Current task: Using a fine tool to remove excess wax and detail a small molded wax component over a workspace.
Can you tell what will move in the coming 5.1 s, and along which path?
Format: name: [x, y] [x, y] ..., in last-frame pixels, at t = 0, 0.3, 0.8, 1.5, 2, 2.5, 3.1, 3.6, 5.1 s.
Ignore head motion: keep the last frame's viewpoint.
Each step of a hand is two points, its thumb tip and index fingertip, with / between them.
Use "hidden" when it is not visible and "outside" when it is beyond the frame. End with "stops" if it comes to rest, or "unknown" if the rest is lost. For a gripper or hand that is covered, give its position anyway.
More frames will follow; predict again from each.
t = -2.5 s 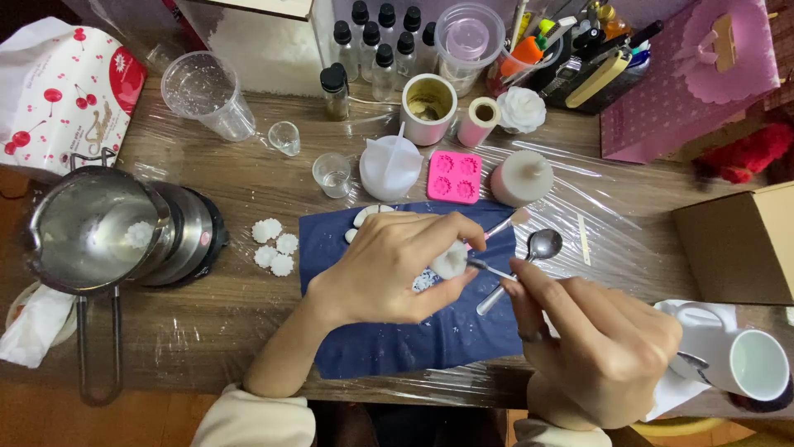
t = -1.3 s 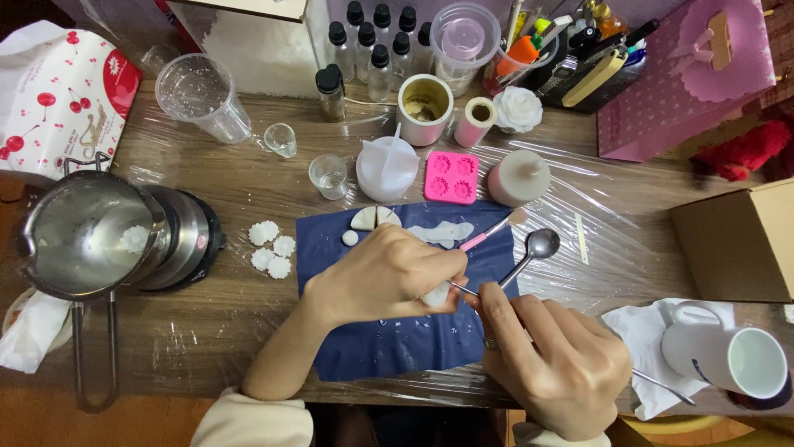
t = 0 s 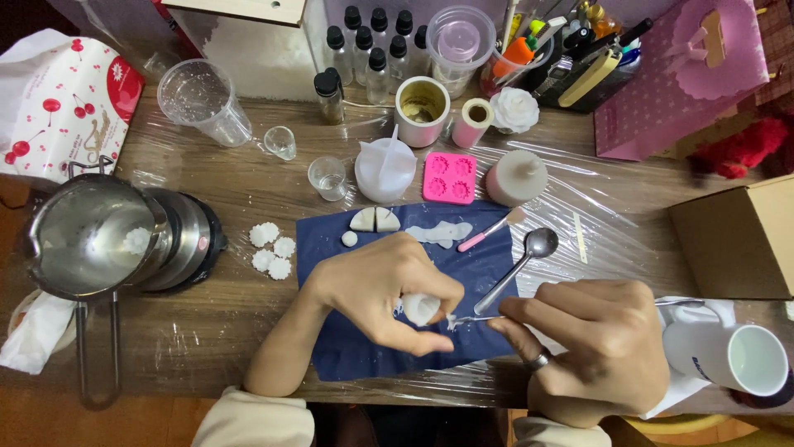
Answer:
small white molded wax piece: [421, 308] [419, 297] [428, 282] [441, 281] [425, 304] [421, 314] [412, 288] [414, 291] [427, 237]
thin metal carving tool: [576, 310] [579, 311] [582, 318] [559, 333] [556, 338] [555, 320] [579, 310] [586, 313] [588, 290]
left hand: [452, 350]/[426, 321] [468, 323]/[440, 308] [469, 300]/[455, 275] [458, 255]/[443, 265] [443, 296]/[426, 293] [454, 323]/[420, 314] [466, 314]/[444, 302] [474, 299]/[455, 299] [460, 269]/[467, 237]
right hand: [497, 319]/[507, 320] [487, 308]/[497, 301] [500, 297]/[504, 290] [473, 279]/[484, 275] [470, 303]/[477, 291] [467, 316]/[474, 296] [484, 299]/[497, 295] [496, 296]/[510, 298] [550, 268]/[511, 251]

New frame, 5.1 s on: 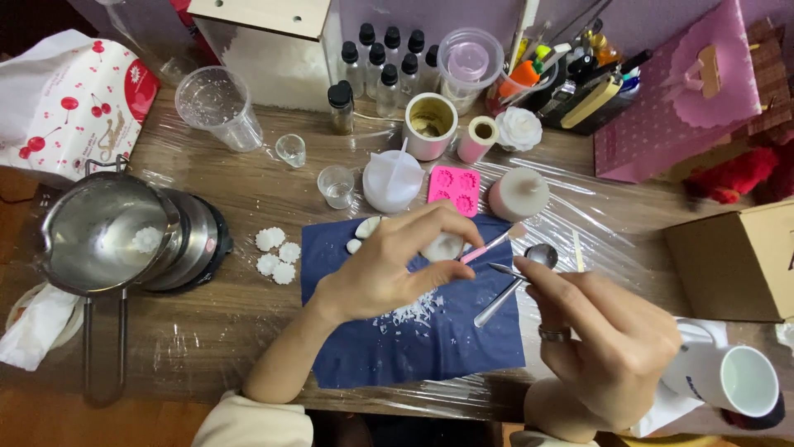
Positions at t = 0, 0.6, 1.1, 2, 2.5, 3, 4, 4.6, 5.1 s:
small white molded wax piece: [442, 246] [445, 253] [440, 254] [444, 261] [443, 262] [447, 264] [458, 262] [455, 258] [466, 264]
thin metal carving tool: [595, 303] [568, 311] [563, 331] [558, 339] [557, 340] [559, 343] [571, 349] stops
left hand: [473, 278]/[480, 247] [476, 268]/[476, 246] [478, 289]/[461, 246] [484, 308]/[459, 251] [485, 311]/[455, 251] [486, 311]/[454, 252] [491, 306]/[466, 247] [492, 303]/[464, 242] [499, 298]/[474, 251]
right hand: [559, 280]/[522, 263] [513, 285]/[509, 276] [530, 304]/[493, 277] [520, 302]/[492, 276] [529, 312]/[492, 278] [539, 325]/[491, 280] [548, 312]/[506, 278] [551, 328]/[503, 275] [546, 313]/[503, 275]

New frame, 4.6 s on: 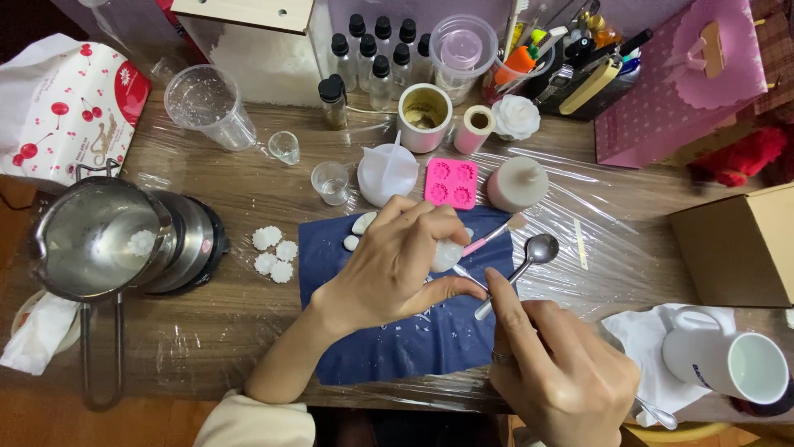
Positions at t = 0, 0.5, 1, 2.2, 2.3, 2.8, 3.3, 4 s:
small white molded wax piece: [445, 255] [456, 260] [453, 245] [437, 230] [433, 233] [410, 207] [389, 202] [373, 232]
thin metal carving tool: [563, 345] [568, 349] [562, 345] [526, 319] [514, 319] [469, 281] [474, 278] [507, 274]
left hand: [484, 300]/[453, 238] [491, 294]/[464, 247] [451, 263]/[468, 231] [433, 238]/[453, 222] [435, 244]/[455, 215] [399, 228]/[426, 203] [360, 182]/[412, 196] [433, 237]/[435, 238]
right hand: [545, 324]/[494, 272] [540, 309]/[494, 271] [534, 302]/[494, 263] [508, 284]/[465, 240] [478, 299]/[459, 243] [433, 255]/[417, 228] [439, 264]/[423, 244] [464, 281]/[447, 253]

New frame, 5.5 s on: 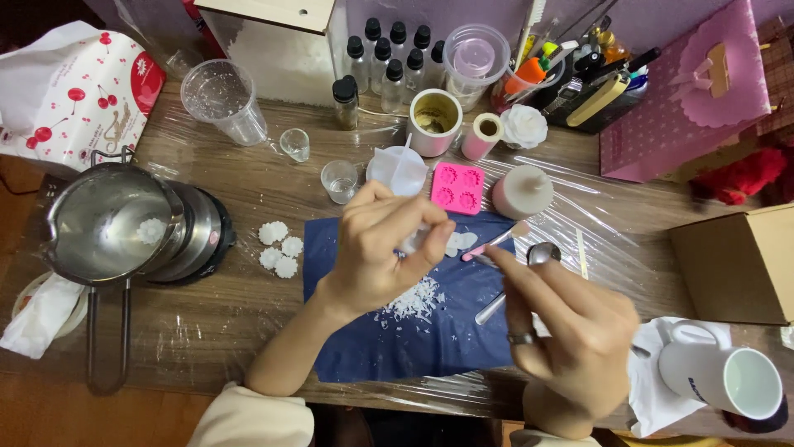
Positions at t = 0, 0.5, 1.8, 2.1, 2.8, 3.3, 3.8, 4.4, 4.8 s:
small white molded wax piece: [412, 240] [437, 273] [438, 286] [430, 293] [436, 279] [438, 269] [431, 281] stops
thin metal carving tool: [558, 302] [556, 311] [566, 346] [564, 352] [586, 323] [575, 326] [565, 345] [556, 359] [554, 360]
left hand: [451, 225]/[439, 236] [472, 290]/[457, 272] [459, 271]/[443, 277] [453, 279]/[435, 288] [479, 308]/[454, 269] [485, 259]/[446, 261] [489, 260]/[432, 272] [466, 247]/[450, 275] [442, 259]/[447, 275]
right hand: [538, 296]/[493, 253] [525, 280]/[493, 272] [508, 305]/[489, 279] [504, 311]/[484, 290] [521, 282]/[509, 279] [516, 276]/[501, 267] [516, 303]/[490, 283] [501, 313]/[486, 295] [501, 313]/[481, 295]

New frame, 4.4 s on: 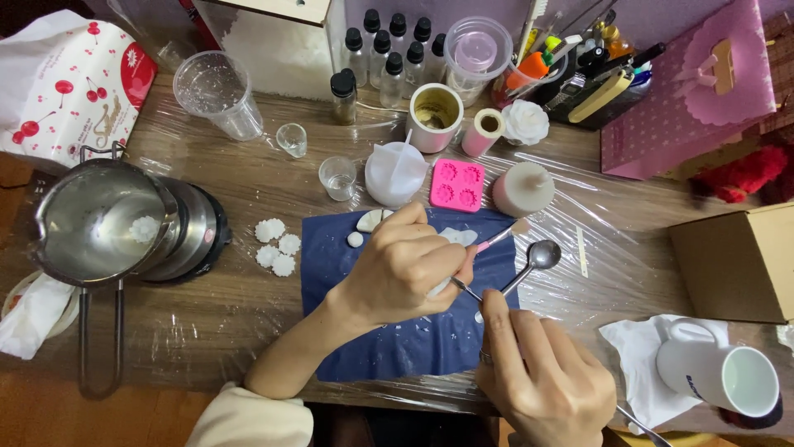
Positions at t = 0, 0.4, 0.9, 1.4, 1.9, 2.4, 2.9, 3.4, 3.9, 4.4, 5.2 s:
small white molded wax piece: [438, 286] [435, 288] [433, 290] [429, 292] [426, 296] [420, 282] [425, 277] [434, 271] [442, 285] [437, 300] [436, 258]
thin metal carving tool: [562, 363] [560, 364] [560, 365] [557, 365] [553, 362] [547, 318] [579, 312] [577, 322] [571, 346] [561, 358] [567, 334]
left hand: [469, 247]/[453, 275] [445, 258]/[450, 275] [442, 264]/[449, 278] [442, 269]/[447, 283] [456, 271]/[440, 288] [483, 267]/[435, 283] [485, 293]/[460, 286] [470, 285]/[449, 267] [470, 252]/[438, 275] [448, 278]/[441, 287] [475, 295]/[449, 248]
right hand: [506, 316]/[490, 296] [506, 316]/[484, 296] [503, 315]/[481, 296] [497, 313]/[476, 295] [491, 320]/[470, 296] [491, 319]/[483, 282] [507, 280]/[497, 271] [499, 285]/[501, 276] [497, 291]/[492, 280] [483, 305]/[473, 292] [511, 297]/[505, 280]

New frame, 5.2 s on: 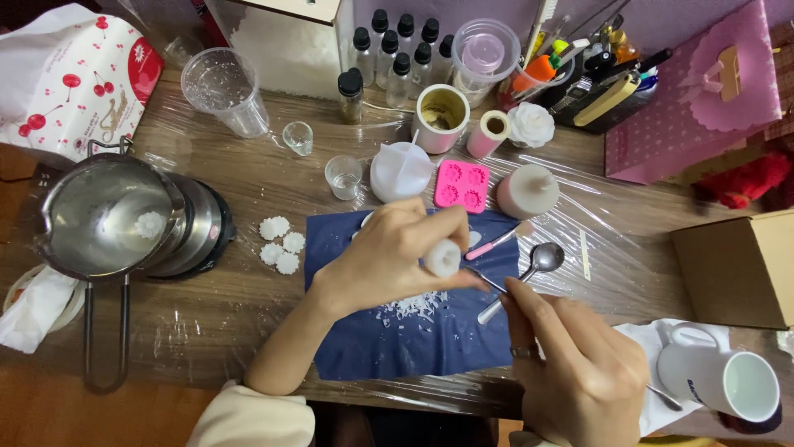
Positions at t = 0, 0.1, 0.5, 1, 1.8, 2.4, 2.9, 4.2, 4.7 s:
small white molded wax piece: [442, 258] [445, 252] [443, 259] [444, 274] [451, 284] [450, 273] hidden [431, 288] [438, 265]
thin metal carving tool: [573, 337] [566, 333] [577, 346] [572, 353] [569, 355] [568, 357] [560, 362] [548, 318] [590, 313]
left hand: [481, 296]/[455, 249] [478, 276]/[466, 246] [492, 310]/[458, 256] [487, 274]/[446, 259] [484, 282]/[463, 276] [498, 245]/[447, 261] [491, 247]/[455, 268] [485, 291]/[447, 295] [488, 305]/[471, 273]
right hand: [517, 298]/[511, 281] [525, 306]/[510, 280] [520, 296]/[506, 279] [552, 314]/[499, 279] [544, 324]/[488, 276] [520, 293]/[501, 276] [534, 322]/[497, 283] [498, 319]/[481, 300] [503, 284]/[513, 282]

